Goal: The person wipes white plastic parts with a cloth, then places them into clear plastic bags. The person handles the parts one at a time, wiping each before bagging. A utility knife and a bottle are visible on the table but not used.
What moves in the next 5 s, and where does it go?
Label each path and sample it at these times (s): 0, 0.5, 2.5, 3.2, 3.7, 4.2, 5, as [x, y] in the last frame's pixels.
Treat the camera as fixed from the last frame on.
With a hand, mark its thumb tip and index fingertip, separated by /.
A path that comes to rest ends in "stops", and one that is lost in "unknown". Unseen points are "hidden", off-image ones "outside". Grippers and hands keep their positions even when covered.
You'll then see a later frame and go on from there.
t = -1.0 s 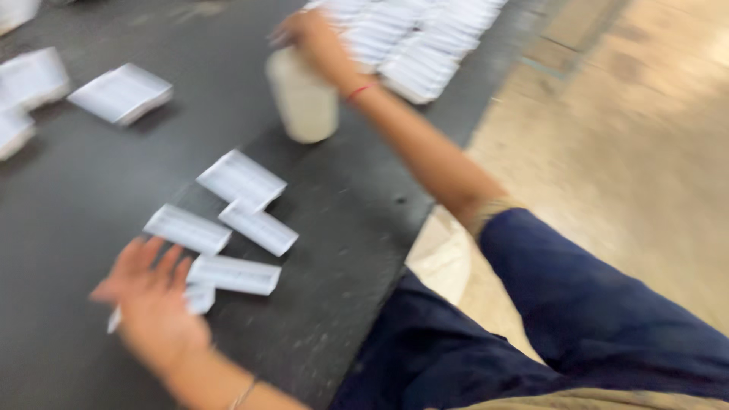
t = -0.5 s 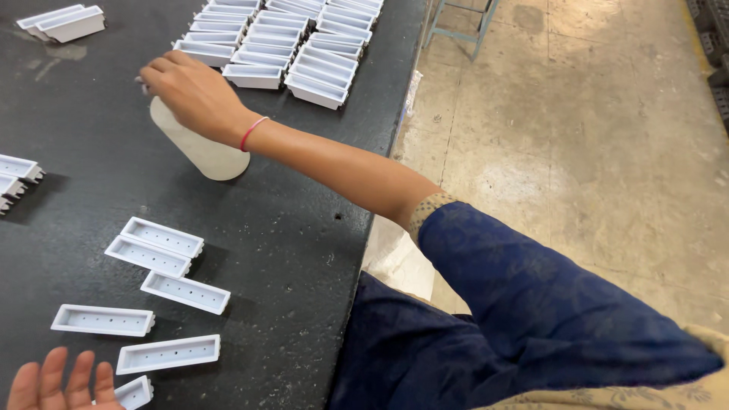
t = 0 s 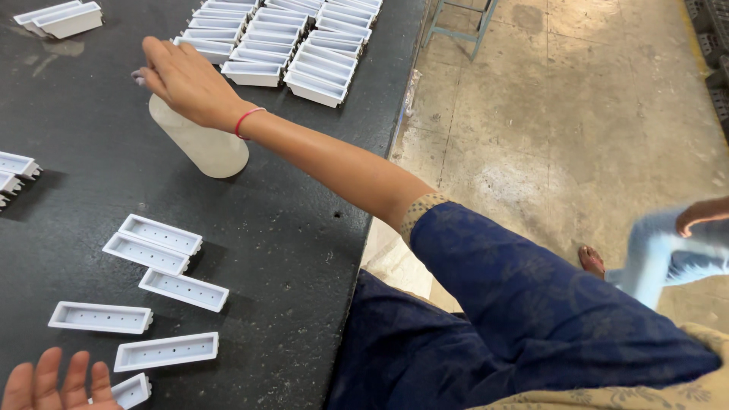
translucent white plastic bottle: [199, 132] [200, 135] [220, 93] [191, 127] [196, 100] stops
small grey cloth: [138, 77] hidden [273, 162] [196, 157] [124, 153] [124, 191] [93, 281]
white rectangular plastic part: [124, 395] [124, 395] [124, 395] [124, 395] [124, 395] [101, 367] [76, 397]
left hand: [40, 386]/[29, 363] [38, 392]/[25, 375] outside outside outside [63, 381]/outside [75, 395]/outside
right hand: [119, 68]/[139, 54] [123, 85]/[123, 67] [269, 108]/[263, 137] [87, 71]/[114, 49] [96, 119]/[102, 146] [108, 158]/[100, 194] [92, 262]/[59, 269]

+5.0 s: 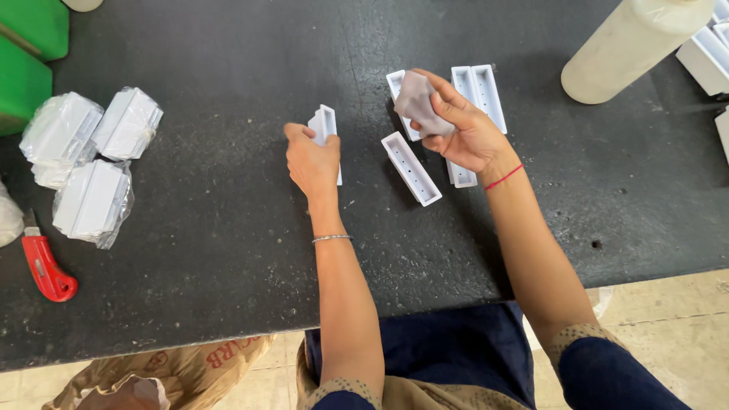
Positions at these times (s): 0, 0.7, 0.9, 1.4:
small grey cloth: [420, 104] [420, 91] [425, 89] [413, 96]
white rectangular plastic part: [327, 139] [352, 129] [367, 129] [384, 135]
left hand: [330, 139]/[307, 136] [320, 108]/[356, 104] [342, 101]/[372, 108] [365, 98]/[383, 100]
right hand: [439, 95]/[417, 75] [436, 92]/[423, 69] [433, 92]/[428, 66] [413, 108]/[411, 75]

